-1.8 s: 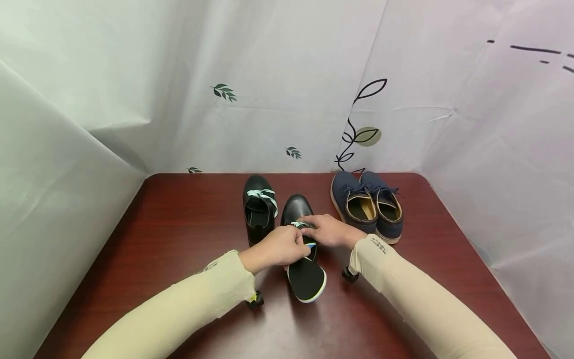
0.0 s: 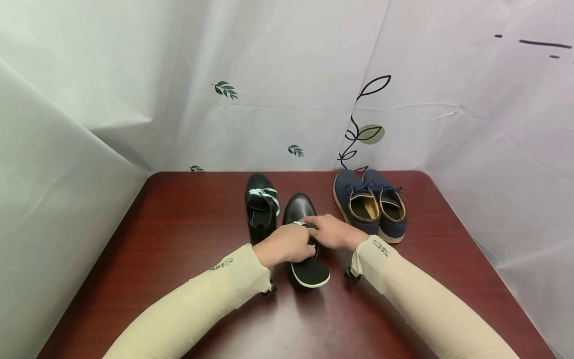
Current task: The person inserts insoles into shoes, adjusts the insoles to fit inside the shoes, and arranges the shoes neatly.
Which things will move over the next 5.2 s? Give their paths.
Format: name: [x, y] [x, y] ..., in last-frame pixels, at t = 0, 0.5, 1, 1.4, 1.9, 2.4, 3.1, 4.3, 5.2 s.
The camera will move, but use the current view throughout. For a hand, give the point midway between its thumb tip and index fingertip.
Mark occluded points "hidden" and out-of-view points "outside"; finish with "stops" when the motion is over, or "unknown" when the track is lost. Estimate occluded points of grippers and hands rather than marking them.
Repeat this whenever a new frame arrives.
black insole with green edge: [308, 262] [308, 272] [305, 268] [305, 264] [306, 266] [307, 275] [302, 266] hidden hidden

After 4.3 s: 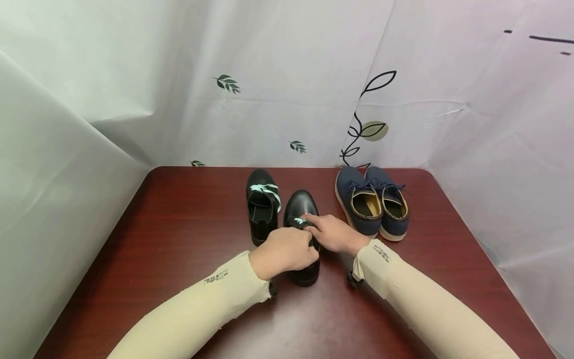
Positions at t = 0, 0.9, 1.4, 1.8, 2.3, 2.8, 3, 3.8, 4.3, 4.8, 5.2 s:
black insole with green edge: hidden hidden hidden [307, 249] [306, 249] [304, 250] [304, 250] [311, 253] [282, 228] [239, 214] [229, 216]
black leather shoe with mint laces: [302, 229] [302, 229] [302, 229] [302, 232] [301, 233] [302, 231] [302, 233] [306, 227] [273, 196] [229, 185] [223, 192]
left hand: [308, 250] [304, 255] [305, 256] [304, 268] [305, 268] [292, 257] [285, 252] [283, 235] [241, 210] [201, 200] [204, 203]
right hand: [297, 225] [297, 224] [297, 225] [296, 225] [296, 224] [297, 262] [296, 279] [300, 289] [274, 265] [231, 246] [222, 243]

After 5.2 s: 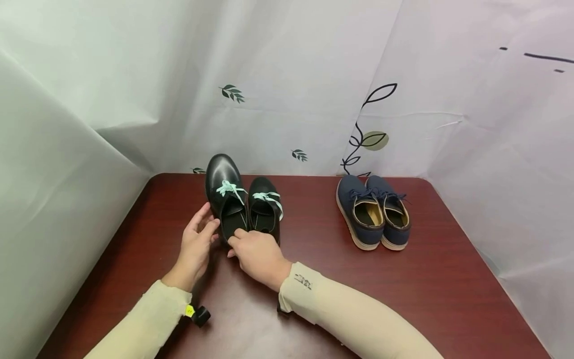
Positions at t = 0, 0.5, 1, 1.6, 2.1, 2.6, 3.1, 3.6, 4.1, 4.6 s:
black leather shoe with mint laces: [228, 199] [235, 211] [235, 214] [237, 215] [236, 215] [236, 215] [238, 214] [238, 213] [242, 211] [250, 211]
black leather shoe with mint laces: [265, 210] [265, 210] [265, 210] [265, 210] [265, 210] [268, 211] [268, 213] [269, 212] [272, 210] [282, 210]
navy shoe with tan sole: [361, 211] [361, 211] [361, 211] [361, 211] [359, 210] [359, 210] [350, 209] [341, 210] [327, 210] [314, 211]
navy shoe with tan sole: [392, 211] [392, 211] [392, 211] [392, 211] [389, 210] [387, 210] [381, 210] [371, 210] [357, 211] [345, 211]
left hand: [208, 211] [217, 220] [219, 222] [227, 216] [244, 207] [247, 207] [248, 205] [249, 204] [252, 203] [260, 202]
right hand: [226, 251] [228, 251] [227, 247] [276, 225] [374, 200] [373, 202] [366, 200] [356, 201] [341, 202] [326, 205]

